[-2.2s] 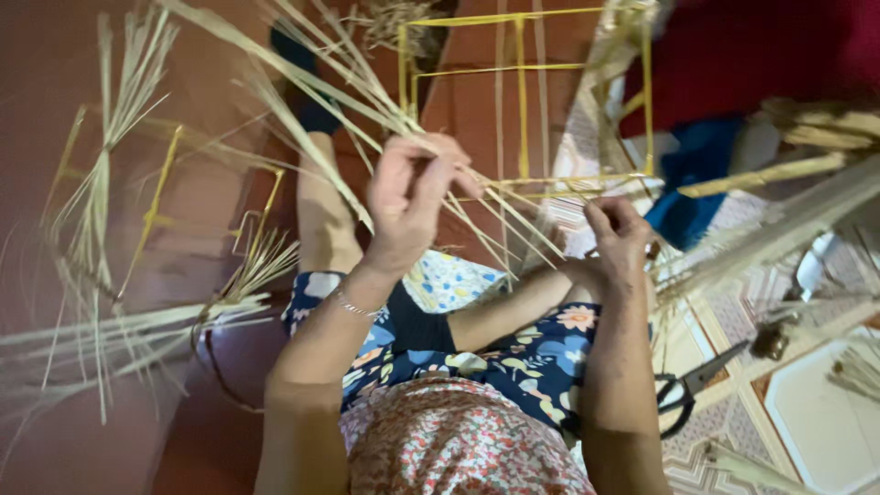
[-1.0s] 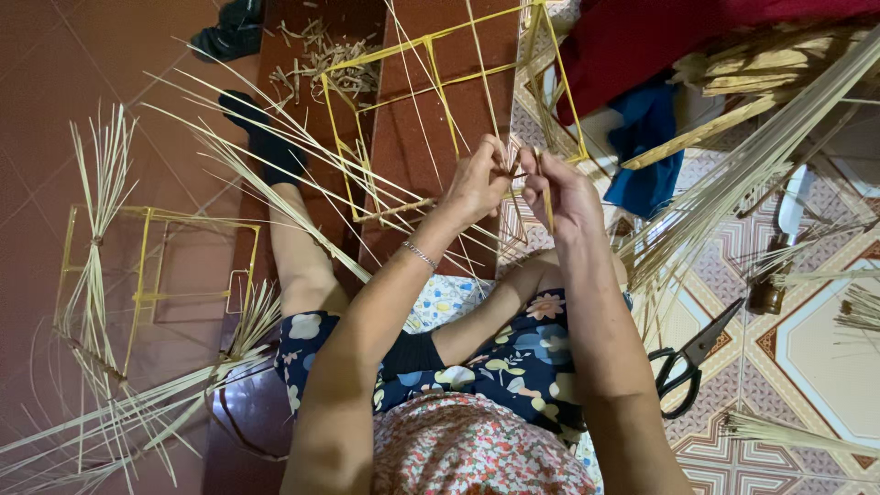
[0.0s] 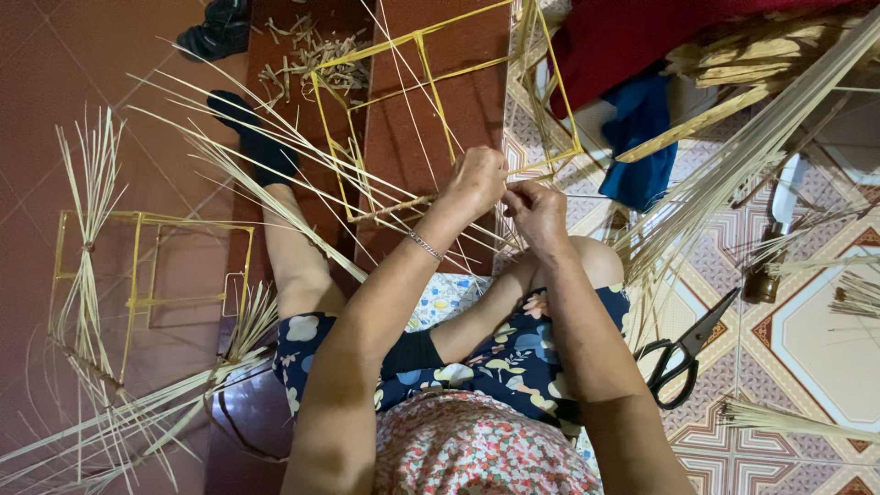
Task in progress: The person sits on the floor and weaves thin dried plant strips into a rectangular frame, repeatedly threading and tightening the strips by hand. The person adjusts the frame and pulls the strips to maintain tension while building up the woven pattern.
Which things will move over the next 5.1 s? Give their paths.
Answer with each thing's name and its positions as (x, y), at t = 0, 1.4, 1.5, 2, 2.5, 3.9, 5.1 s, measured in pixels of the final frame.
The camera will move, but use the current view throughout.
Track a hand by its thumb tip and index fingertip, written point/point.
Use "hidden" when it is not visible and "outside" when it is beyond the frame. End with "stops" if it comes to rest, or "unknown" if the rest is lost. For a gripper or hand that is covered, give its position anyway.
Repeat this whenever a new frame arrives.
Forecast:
thin pale reed strip: (506, 83) (501, 73) (495, 73) (520, 69) (496, 71) (448, 83) (448, 83)
left hand: (502, 175)/(500, 176) (502, 182)/(509, 164) (503, 183)/(507, 163) (507, 183)/(514, 179) (497, 189)/(501, 187) (371, 215)/(367, 202) (296, 212)/(299, 219)
right hand: (504, 190)/(506, 186) (524, 186)/(535, 188) (529, 171)/(541, 173) (535, 146)/(549, 145) (521, 212)/(527, 202) (527, 185)/(531, 186) (522, 185)/(528, 186)

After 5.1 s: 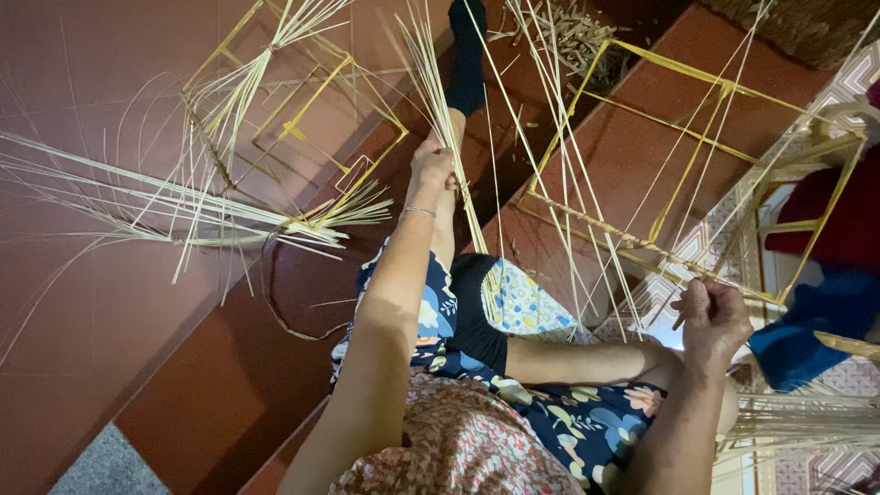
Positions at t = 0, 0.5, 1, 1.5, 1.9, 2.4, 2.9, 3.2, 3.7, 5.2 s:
thin pale reed strip: hidden hidden hidden hidden hidden hidden hidden hidden (466, 155) (558, 122)
tied bundle of pale reeds: (447, 131) (447, 132) (457, 143) (457, 144) (464, 151) (461, 148) (458, 146) (461, 152) (467, 165) (492, 157)
left hand: (453, 148)/(451, 155) (442, 119)/(438, 119) (386, 50)/(386, 47) (474, 188)/(474, 190) (469, 194)/(467, 188) (497, 200)/(493, 208) (486, 209)/(485, 190) (482, 213)/(480, 199) (475, 200)/(475, 194) (749, 227)/(761, 222)

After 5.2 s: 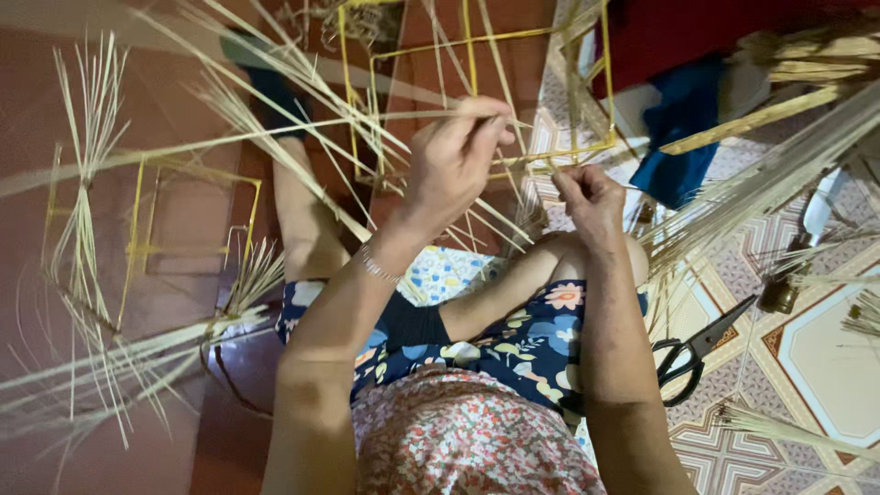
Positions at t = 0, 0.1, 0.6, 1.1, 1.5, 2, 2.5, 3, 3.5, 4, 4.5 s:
thin pale reed strip: (275, 133) (482, 49) (528, 55) (526, 50) (495, 43) (522, 50) (523, 43) (505, 38) (486, 42) (546, 37) (595, 50)
left hand: (495, 120)/(502, 111) (528, 112)/(534, 108) (550, 146)/(547, 148) (546, 145)/(549, 142) (549, 160)/(547, 154) (548, 158)/(555, 151) (544, 155)/(543, 161) (541, 162)/(539, 161) (542, 162)/(559, 145) (539, 173)/(547, 160) (547, 173)/(554, 157)
right hand: (559, 179)/(562, 183) (559, 180)/(562, 186) (555, 184)/(553, 187) (561, 178)/(560, 189) (584, 156)/(569, 155) (544, 183)/(547, 176) (538, 179)/(563, 172) (535, 187)/(528, 190) (563, 184)/(562, 174) (575, 165)/(584, 164) (573, 143)/(588, 139)

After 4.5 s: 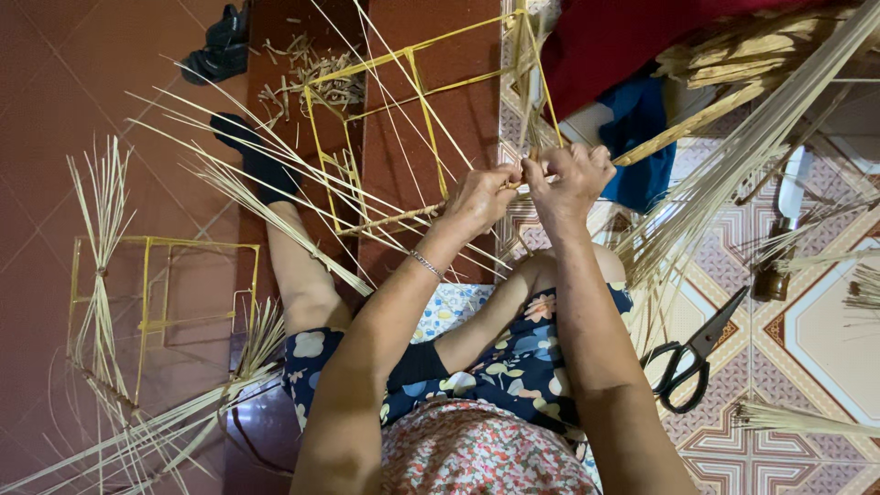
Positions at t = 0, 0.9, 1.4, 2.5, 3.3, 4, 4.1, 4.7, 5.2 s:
thin pale reed strip: (529, 83) (491, 82) (603, 60) (482, 84) stops
thin pale reed strip: hidden hidden hidden hidden hidden hidden hidden (201, 244) (187, 234)
tied bundle of pale reeds: (289, 231) (289, 231) (289, 231) (289, 231) (289, 235) (274, 219) (277, 228) (279, 237) (275, 243)
left hand: (513, 194)/(517, 179) (513, 195)/(512, 179) (511, 190)/(521, 187) (492, 185)/(486, 148) (342, 248)/(341, 252) (300, 228)/(295, 234) (295, 228)/(292, 232) (287, 237)/(289, 236) (267, 241)/(269, 239)
right hand: (529, 165)/(542, 160) (520, 171)/(535, 167) (552, 184)/(549, 183) (527, 178)/(526, 185) (523, 182)/(526, 195) stops

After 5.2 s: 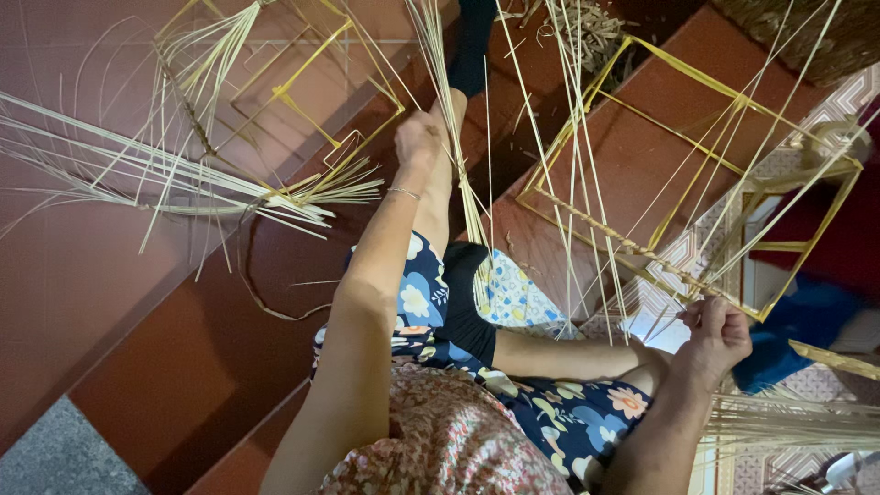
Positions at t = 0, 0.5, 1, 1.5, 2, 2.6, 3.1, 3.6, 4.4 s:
yellow rectangular wire frame: (690, 179) (695, 181) (696, 177) (689, 179) (702, 190) (687, 186) (697, 193) (664, 184) (651, 178)
thin pale reed strip: (385, 62) (392, 48) outside (663, 124) (816, 222) (801, 134) (742, 116) (742, 155) (762, 114)
left hand: (435, 129)/(437, 128) (423, 113)/(421, 111) (420, 42)/(420, 37) (810, 277)/(817, 260) (747, 282)/(740, 286) (713, 297)/(724, 278) (712, 300)/(722, 292) (692, 291)/(700, 284) (677, 291)/(682, 283)
right hand: (719, 299)/(709, 307) (718, 303)/(710, 307) (715, 300)/(714, 296) (714, 311)/(707, 312) (720, 314)/(707, 312) (706, 297)/(692, 306) (722, 295)/(706, 308) (798, 340)/(784, 338) outside

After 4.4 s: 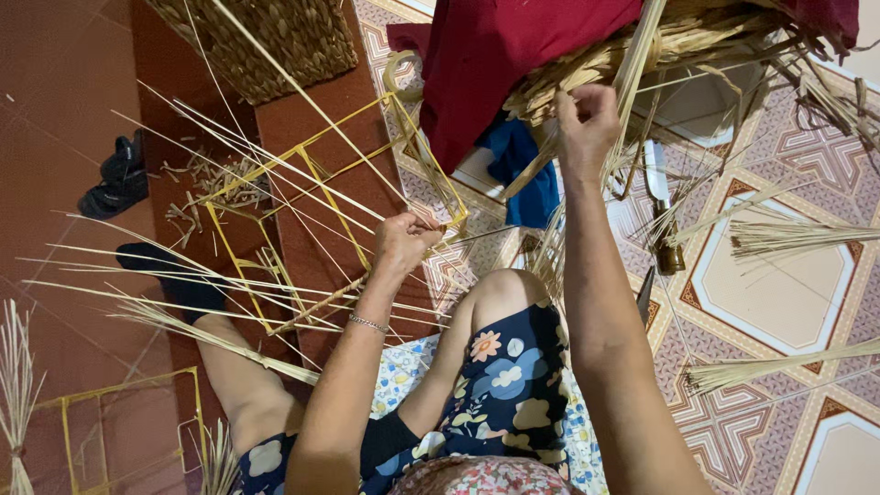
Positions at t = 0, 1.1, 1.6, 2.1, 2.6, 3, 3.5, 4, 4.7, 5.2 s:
yellow rectangular wire frame: (333, 209) (335, 210) (338, 210) (335, 213) (333, 210) (339, 209) (343, 203) (347, 191) stops
thin pale reed strip: (323, 114) (320, 117) (320, 113) (321, 111) (324, 114) (327, 108) (334, 104) (366, 114) (363, 118) (352, 125)
dark red cloth: (502, 58) (502, 58) (505, 50) (478, 23) (464, 36) (445, 53) stops
flat tan fibre strip: hidden hidden hidden hidden hidden (572, 42) (505, 172) (527, 288) (552, 289) (515, 332)
left hand: (439, 235)/(436, 227) (438, 235)/(436, 228) (439, 238)/(436, 230) (440, 236)/(439, 229) (439, 236)/(438, 228) (441, 235)/(439, 227) (446, 230)/(443, 225) (451, 219)/(449, 211) (447, 214)/(443, 211) (448, 212)/(444, 209)
right hand: (565, 95)/(570, 103) (580, 73)/(581, 82) (573, 46)/(569, 72) outside unknown

